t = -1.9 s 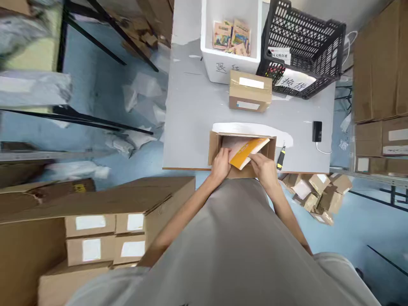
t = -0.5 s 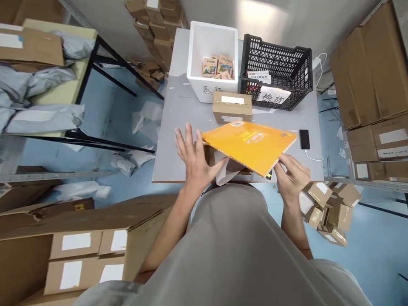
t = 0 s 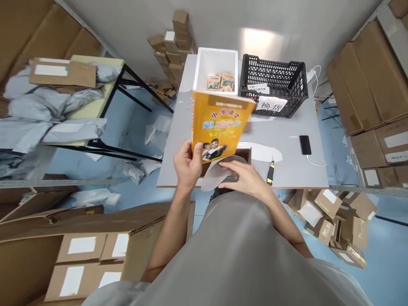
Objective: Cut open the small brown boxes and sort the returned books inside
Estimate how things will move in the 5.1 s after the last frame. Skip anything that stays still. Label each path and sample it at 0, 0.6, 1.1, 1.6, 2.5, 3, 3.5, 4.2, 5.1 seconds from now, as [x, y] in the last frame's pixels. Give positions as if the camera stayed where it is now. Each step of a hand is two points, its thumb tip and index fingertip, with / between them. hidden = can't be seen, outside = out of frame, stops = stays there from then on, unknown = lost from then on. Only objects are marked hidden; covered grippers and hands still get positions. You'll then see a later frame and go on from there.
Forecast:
orange book: [219, 126] [210, 129] [235, 142] [255, 135] [237, 140] [245, 147] [236, 142] [249, 146] [245, 147]
left hand: [203, 142]/[202, 145] [179, 152]/[187, 149] [218, 148]/[220, 149] [254, 169]/[255, 160] [232, 154]/[231, 149] [224, 151]/[224, 145] [231, 157]/[231, 154] [226, 153]/[232, 151] [220, 149]/[219, 150]
right hand: [219, 182]/[217, 160] [228, 162]/[227, 160] [260, 150]/[254, 150] [247, 155]/[249, 150] [249, 154]/[252, 142] [260, 152]/[255, 149] [257, 150]/[260, 139] [259, 153]/[255, 150] [258, 153]/[252, 152]

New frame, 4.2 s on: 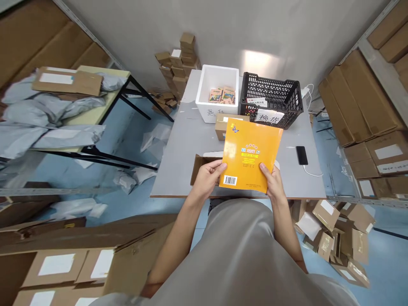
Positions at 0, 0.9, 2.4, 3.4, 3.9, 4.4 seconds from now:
orange book: [250, 156] [246, 156] [248, 156] [234, 150] [214, 162] [202, 151]
left hand: [228, 162]/[233, 160] [221, 158]/[220, 159] [227, 163]/[230, 161] [212, 156]/[212, 151] [184, 154]/[181, 157] [174, 148]/[181, 145]
right hand: [260, 163]/[255, 159] [259, 163]/[252, 161] [260, 163]/[257, 157] [247, 157]/[245, 154] [229, 160]/[230, 154] [222, 150]/[225, 147]

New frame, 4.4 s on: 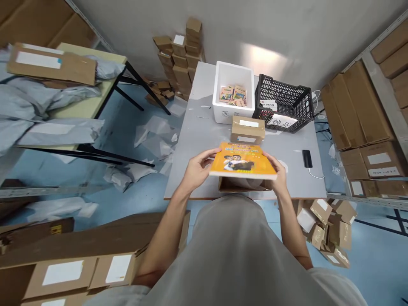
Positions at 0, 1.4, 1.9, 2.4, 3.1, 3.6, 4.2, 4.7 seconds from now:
orange book: [243, 161] [255, 153] [244, 146] [227, 148] [246, 146] [275, 102] [271, 105] [271, 105]
open brown cardboard box: [245, 182] [245, 182] [245, 182] [245, 182] [245, 182] [245, 182] [245, 182] [250, 173]
white foam wrapping sheet: [245, 182] [245, 182] [245, 182] [245, 182] [245, 182] [245, 182] [245, 182] [265, 171]
left hand: [222, 159]/[220, 153] [264, 171]/[271, 169] [234, 149]/[234, 148] [227, 150]/[232, 152] [238, 156]/[232, 138] [275, 103]/[268, 95] [235, 116]/[232, 117] [228, 169]/[221, 175]
right hand: [265, 162]/[261, 156] [249, 158]/[245, 155] [251, 151]/[249, 145] [235, 164]/[236, 153] [260, 152]/[259, 147] [289, 110]/[290, 105] [277, 138]/[278, 140] [262, 174]/[256, 174]

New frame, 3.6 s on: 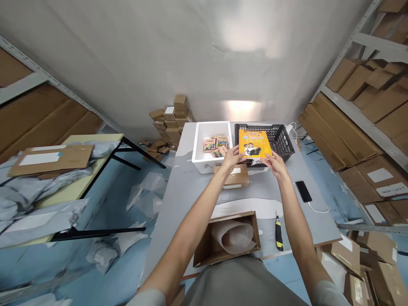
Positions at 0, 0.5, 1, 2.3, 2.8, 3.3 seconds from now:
open brown cardboard box: [228, 239] [228, 239] [231, 240] outside outside outside
white foam wrapping sheet: [233, 236] [233, 236] [235, 239] outside outside hidden
left hand: [248, 153]/[242, 145] [213, 172]/[211, 173] [213, 235]/[207, 243] outside outside outside
right hand: [265, 154]/[265, 148] [264, 181]/[266, 182] [256, 227]/[251, 227] outside outside outside

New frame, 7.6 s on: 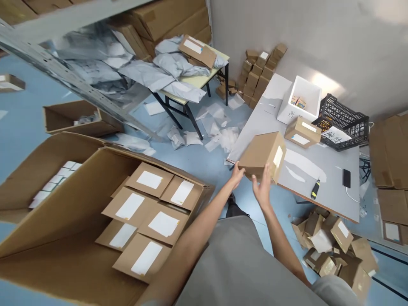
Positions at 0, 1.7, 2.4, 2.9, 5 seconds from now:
large taped brown box: [263, 156] [251, 148] stops
small taped brown box with label: [144, 258] [119, 270] [241, 165] [286, 161] [275, 156]
small taped brown box with label: [163, 224] [163, 224] [163, 224] [163, 224] [236, 181]
left hand: [247, 171]/[243, 160] [131, 277]/[130, 277] [232, 192]/[231, 180] unknown
right hand: [255, 177]/[262, 164] [130, 266]/[133, 254] [249, 196]/[255, 177] [275, 180]/[280, 168] [257, 210]/[270, 190]

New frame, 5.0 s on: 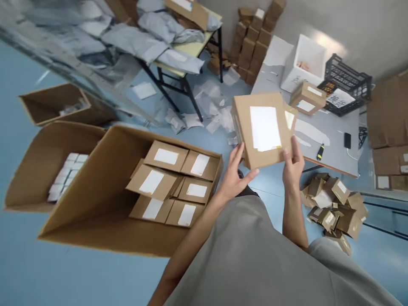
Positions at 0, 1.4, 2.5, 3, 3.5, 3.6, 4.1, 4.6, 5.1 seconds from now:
small taped brown box with label: [263, 129] [301, 130] [298, 133] stops
small taped brown box with label: [200, 165] [200, 165] [198, 164] [190, 173] [207, 138] [258, 129] [340, 142] [315, 135] [312, 137]
left hand: [267, 168]/[257, 140] [289, 153]/[286, 151] [204, 176]/[203, 177] unknown
right hand: [284, 150]/[291, 137] [288, 142]/[290, 130] unknown

